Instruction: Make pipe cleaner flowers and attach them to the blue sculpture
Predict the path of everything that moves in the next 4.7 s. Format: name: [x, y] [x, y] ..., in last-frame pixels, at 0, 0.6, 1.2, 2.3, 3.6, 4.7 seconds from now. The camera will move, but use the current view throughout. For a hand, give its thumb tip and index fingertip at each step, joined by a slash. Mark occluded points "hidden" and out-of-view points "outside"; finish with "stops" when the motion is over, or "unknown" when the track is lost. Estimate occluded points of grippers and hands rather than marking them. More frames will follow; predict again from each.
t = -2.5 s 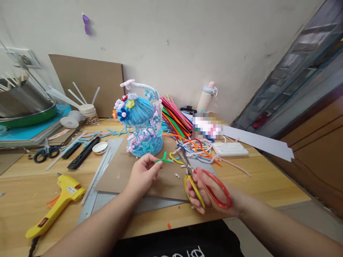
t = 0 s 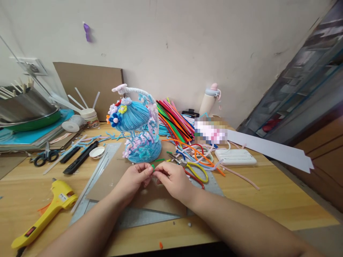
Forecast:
green pipe cleaner flower: [153, 166] [153, 168] [155, 169] [155, 170] [154, 172] [154, 173]
right hand: [155, 173]/[154, 177] [157, 173]/[154, 175] [159, 172]/[156, 174] [159, 167]/[159, 168] [157, 171]/[157, 177] [158, 168]/[157, 175]

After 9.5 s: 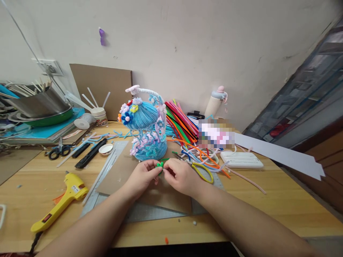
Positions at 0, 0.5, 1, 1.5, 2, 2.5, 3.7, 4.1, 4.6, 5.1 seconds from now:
right hand: [166, 170]/[166, 174] [165, 169]/[162, 169] [165, 171]/[167, 177] [163, 168]/[163, 168] [166, 171]/[167, 177] [166, 171]/[163, 171] [165, 171]/[166, 175] [164, 165]/[168, 168] [161, 168]/[164, 171] [159, 169]/[160, 172]

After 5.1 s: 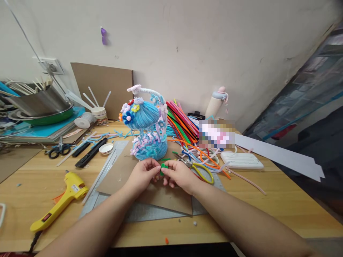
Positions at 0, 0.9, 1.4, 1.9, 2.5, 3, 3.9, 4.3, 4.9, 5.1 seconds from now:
green pipe cleaner flower: [163, 168] [165, 165] [171, 156] [169, 148] [169, 144] [169, 143] [163, 169] [161, 170] [162, 166] [163, 168]
right hand: [160, 169]/[161, 172] [162, 166]/[165, 169] [172, 155]/[174, 156] [168, 147]/[169, 147] [168, 144]/[170, 142] [168, 141]/[170, 142] [163, 165]/[165, 170] [166, 172]/[166, 176] [163, 166]/[165, 169] [162, 166]/[165, 170]

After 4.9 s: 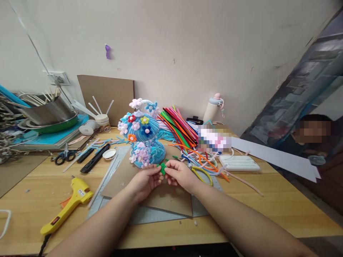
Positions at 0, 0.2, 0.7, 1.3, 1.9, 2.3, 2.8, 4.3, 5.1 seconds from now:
green pipe cleaner flower: [163, 169] [164, 171] [163, 177] [164, 170] stops

